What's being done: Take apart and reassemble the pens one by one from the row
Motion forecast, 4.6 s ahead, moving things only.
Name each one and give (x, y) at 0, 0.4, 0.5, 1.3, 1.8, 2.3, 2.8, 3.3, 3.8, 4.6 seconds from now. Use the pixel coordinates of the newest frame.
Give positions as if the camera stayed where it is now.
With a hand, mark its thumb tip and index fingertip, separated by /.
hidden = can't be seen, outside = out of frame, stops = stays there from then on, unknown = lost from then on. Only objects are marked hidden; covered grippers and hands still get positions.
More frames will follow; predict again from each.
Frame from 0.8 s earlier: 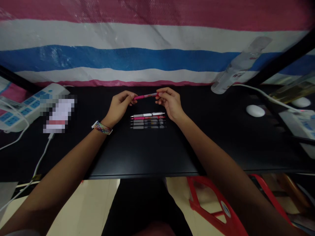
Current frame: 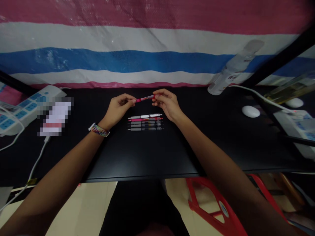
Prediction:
pink pen with clear barrel: (145, 98) (143, 100) (144, 100) (145, 96) (143, 96) (146, 96) (150, 94) stops
right hand: (153, 94)/(154, 93) (154, 97)/(154, 95) (154, 96)/(153, 95) (159, 87)/(151, 91) (158, 90)/(154, 91) (162, 88)/(160, 88) (164, 85)/(160, 83) (163, 84)/(158, 82) (164, 84)/(159, 81) (162, 85)/(159, 84)

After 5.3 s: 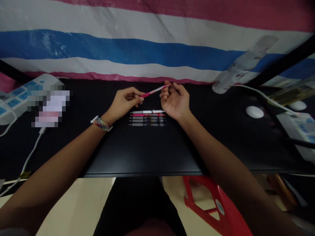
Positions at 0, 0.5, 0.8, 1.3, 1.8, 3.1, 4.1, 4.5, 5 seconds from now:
pink pen with clear barrel: (156, 90) (155, 90) (153, 89) (150, 90) (150, 99) (147, 108) stops
left hand: (146, 99)/(144, 95) (146, 99)/(144, 95) (145, 98)/(143, 94) (143, 93)/(139, 93) (142, 97)/(142, 98) (128, 97)/(132, 98) (135, 94)/(139, 96) (137, 96)/(141, 100) (140, 99)/(144, 103)
right hand: (171, 79)/(166, 79) (171, 78)/(165, 78) (174, 75)/(165, 79) (162, 85)/(161, 86) (164, 95)/(159, 97) (168, 97)/(161, 96) (161, 98)/(156, 95) (159, 102)/(152, 100) (159, 104)/(150, 104)

